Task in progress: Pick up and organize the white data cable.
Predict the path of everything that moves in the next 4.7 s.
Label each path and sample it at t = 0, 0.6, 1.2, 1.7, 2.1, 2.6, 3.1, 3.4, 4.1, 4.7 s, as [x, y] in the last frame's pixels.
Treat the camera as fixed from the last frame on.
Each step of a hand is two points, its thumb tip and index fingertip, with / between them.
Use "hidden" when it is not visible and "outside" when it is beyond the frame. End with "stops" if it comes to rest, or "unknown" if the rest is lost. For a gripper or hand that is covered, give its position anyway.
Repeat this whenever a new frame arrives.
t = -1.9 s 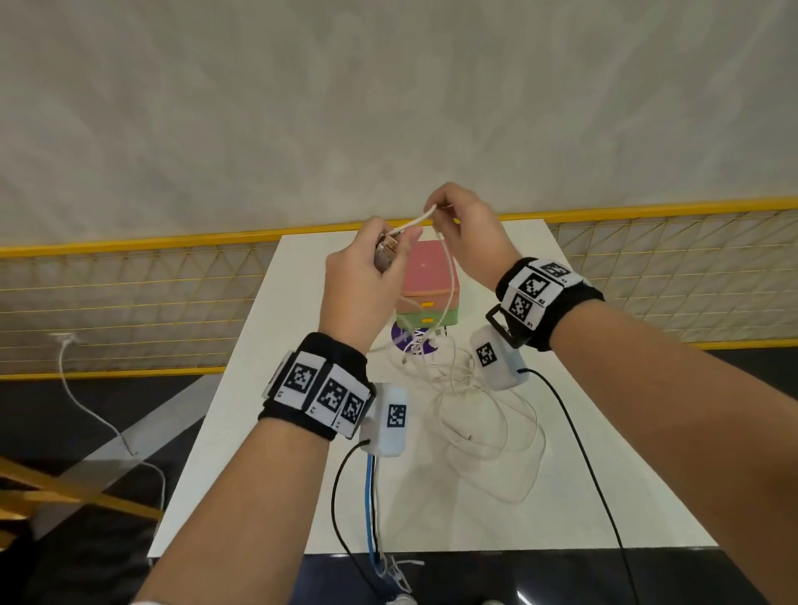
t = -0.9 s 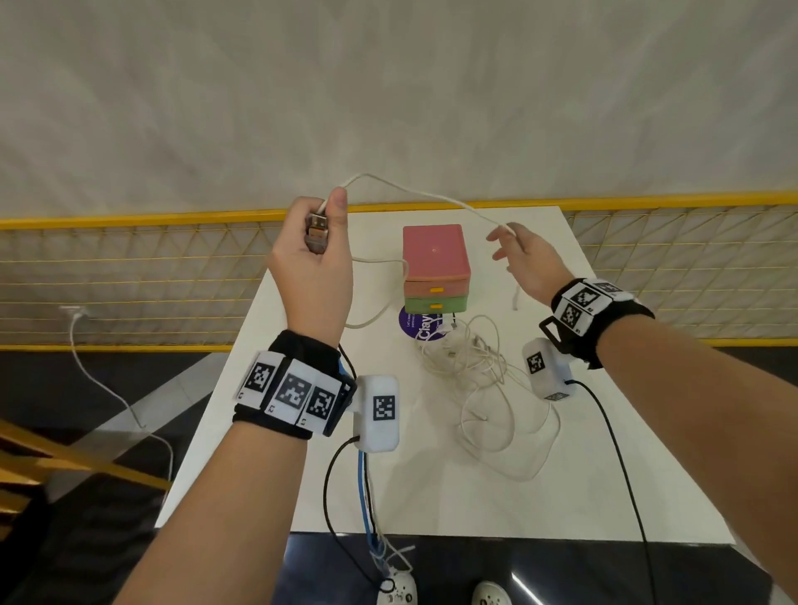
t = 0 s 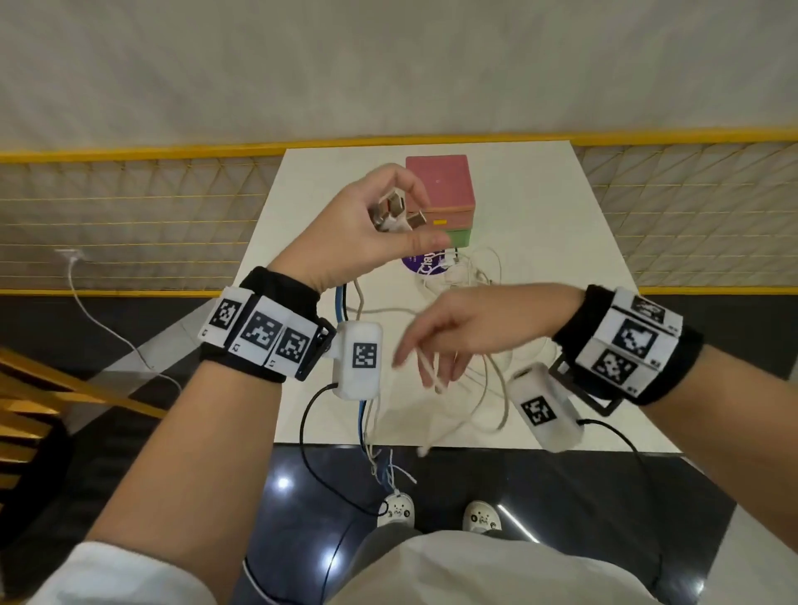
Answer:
bundle of white, blue and black data cables: [347, 303] [365, 294] [361, 300] [365, 311] [376, 324] [400, 328] [380, 326] [382, 330] [374, 320] [396, 304]
white data cable: [461, 362] [435, 429] [418, 422] [430, 402] [413, 392] hidden hidden hidden hidden hidden
white data cable: hidden hidden hidden hidden hidden hidden hidden [480, 298] [416, 222] [428, 245]
left hand: [441, 236]/[422, 209] [407, 200]/[414, 177] [399, 196]/[405, 181] [405, 208]/[410, 197] [430, 212]/[429, 208] [428, 187]/[427, 192] [424, 203]/[420, 210] [422, 216]/[421, 221] [404, 207]/[405, 208] [427, 156]/[415, 173]
right hand: [427, 343]/[398, 365] [392, 414]/[371, 401] [438, 447]/[395, 424] [444, 415]/[430, 417] [403, 324]/[376, 298] [412, 366]/[409, 370] [457, 311]/[452, 315] [470, 328]/[470, 324] [439, 187]/[433, 173] [425, 226]/[423, 232]

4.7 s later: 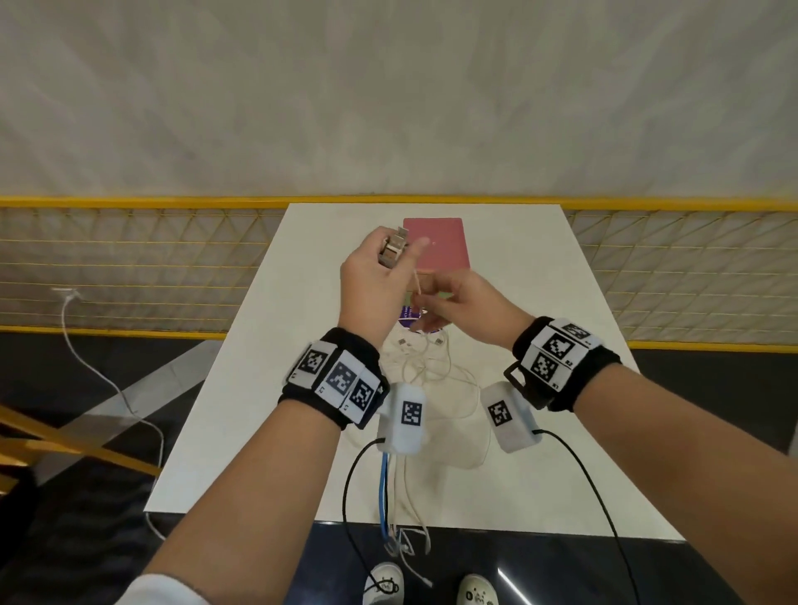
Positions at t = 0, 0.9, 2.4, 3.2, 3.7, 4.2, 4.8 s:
bundle of white, blue and black data cables: [388, 380] [376, 370] [379, 381] [384, 379] [376, 377] [388, 377] [358, 363]
white data cable: [421, 318] [447, 320] [452, 306] [452, 322] [465, 315] [479, 318] [455, 363]
left hand: [422, 237]/[410, 251] [445, 267]/[440, 264] [393, 229]/[386, 220] [431, 250]/[424, 267] [395, 239]/[371, 187] [417, 242]/[406, 258] [428, 281]/[421, 286]
right hand: [420, 298]/[417, 303] [459, 261]/[456, 281] [457, 309]/[454, 326] [441, 305]/[437, 278] [457, 293]/[455, 300] [483, 306]/[481, 313] [489, 381]/[464, 361]

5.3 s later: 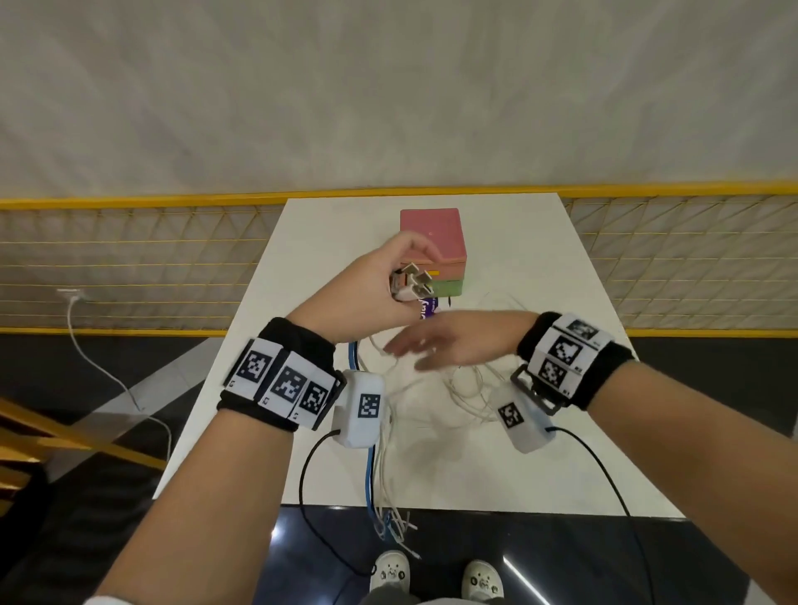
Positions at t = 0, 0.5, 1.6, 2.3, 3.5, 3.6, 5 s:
bundle of white, blue and black data cables: [357, 357] [355, 347] [361, 376] [366, 380] [378, 374] [388, 372] [357, 350]
white data cable: [405, 374] [416, 436] [402, 418] hidden hidden hidden hidden
white data cable: hidden [455, 360] [455, 360] [406, 334] [474, 301] [479, 310] [464, 270]
left hand: [419, 303]/[441, 260] [402, 240]/[404, 226] [396, 265]/[399, 280] [387, 263]/[393, 264] [423, 243]/[414, 200] [450, 257]/[438, 256] [357, 184]/[350, 211]
right hand: [418, 368]/[388, 356] [423, 468]/[419, 473] [425, 396]/[404, 398] [403, 299]/[392, 312] [460, 270]/[451, 282] [451, 258]/[445, 271] [465, 273]/[462, 282]

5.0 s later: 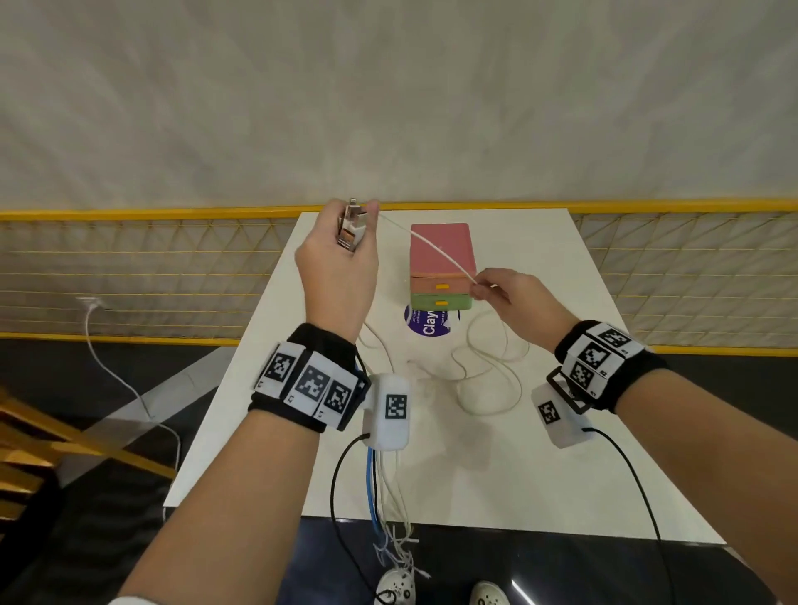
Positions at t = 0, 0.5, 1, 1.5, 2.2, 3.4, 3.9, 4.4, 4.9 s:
bundle of white, blue and black data cables: [369, 362] [357, 362] [357, 395] [378, 379] [381, 405] [382, 385] [363, 398] [335, 367] [349, 383]
white data cable: [474, 284] [459, 311] [452, 489] hidden hidden hidden hidden hidden hidden
white data cable: [489, 365] [489, 365] [489, 365] [489, 365] [477, 358] [503, 407] [472, 352] [418, 431] [491, 394]
left hand: [372, 201]/[364, 227] [361, 204]/[360, 222] [417, 340]/[444, 281] [426, 269]/[437, 257] [422, 303]/[418, 302] [468, 315]/[449, 324] [414, 305]/[424, 300] [383, 254]/[391, 247] [406, 273]/[411, 268]
right hand: [475, 287]/[472, 296] [451, 317]/[456, 324] [486, 436]/[473, 419] [397, 444]/[383, 450] [474, 402]/[472, 396] [480, 329]/[484, 357] [466, 406]/[477, 360] [411, 528]/[414, 548] [459, 479]/[448, 429]

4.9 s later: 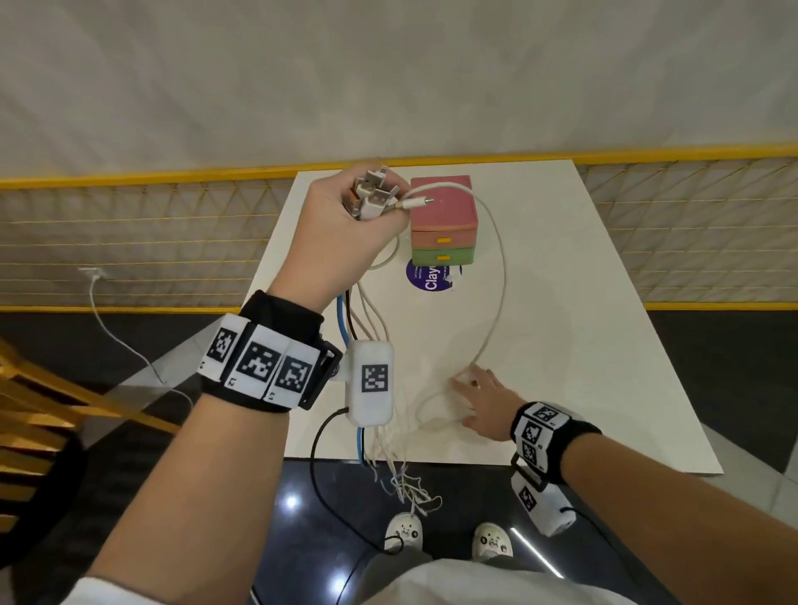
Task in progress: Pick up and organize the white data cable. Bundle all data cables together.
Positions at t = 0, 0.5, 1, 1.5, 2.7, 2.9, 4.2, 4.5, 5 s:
bundle of white, blue and black data cables: [353, 318] [354, 331] [353, 311] [380, 289] [424, 361] [410, 332] [479, 292] [493, 316] [494, 318]
white data cable: [493, 331] [531, 352] [450, 407] hidden hidden hidden hidden hidden hidden
left hand: [406, 208]/[411, 199] [445, 292]/[450, 250] [423, 220]/[435, 204] [409, 113]/[398, 115] [435, 295]/[473, 259] [506, 244]/[513, 234] [456, 161]/[469, 218] [502, 195]/[496, 236] [493, 209]/[502, 237]
right hand: [462, 421]/[450, 376] [477, 398]/[449, 330] [442, 421]/[388, 388] [402, 368]/[394, 370] [553, 354]/[508, 332] [465, 309]/[451, 246] [432, 273]/[445, 298] [448, 278]/[475, 278] [452, 286]/[468, 271]

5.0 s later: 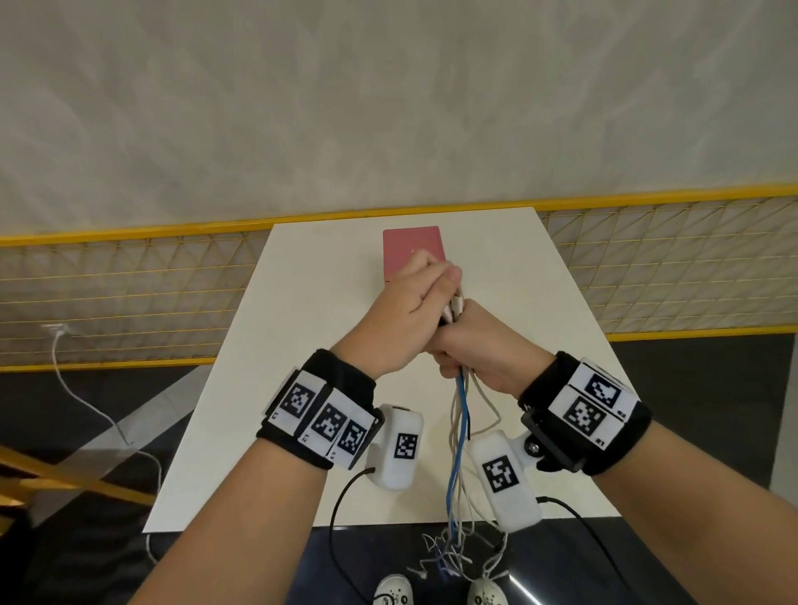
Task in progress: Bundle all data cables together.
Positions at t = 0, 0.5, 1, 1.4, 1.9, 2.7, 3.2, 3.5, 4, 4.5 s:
bundle of white, blue and black data cables: [461, 377] [469, 386] [472, 372] [500, 377] [463, 315] [402, 344] [426, 341] [422, 328] stops
left hand: [453, 273]/[463, 299] [481, 295]/[468, 307] [409, 268]/[411, 280] [472, 380]/[447, 354] [428, 270]/[449, 290] [357, 233]/[385, 271] [450, 368]/[422, 371] [428, 321]/[429, 353] [427, 315]/[399, 345] [465, 302]/[456, 318]
right hand: [420, 346]/[433, 333] [418, 366]/[422, 336] [430, 337]/[449, 364] [439, 346]/[460, 373] [454, 321]/[459, 351] [420, 373]/[437, 397] [424, 355]/[438, 323] [453, 342]/[444, 337] [468, 327]/[468, 283] [436, 326]/[418, 317]

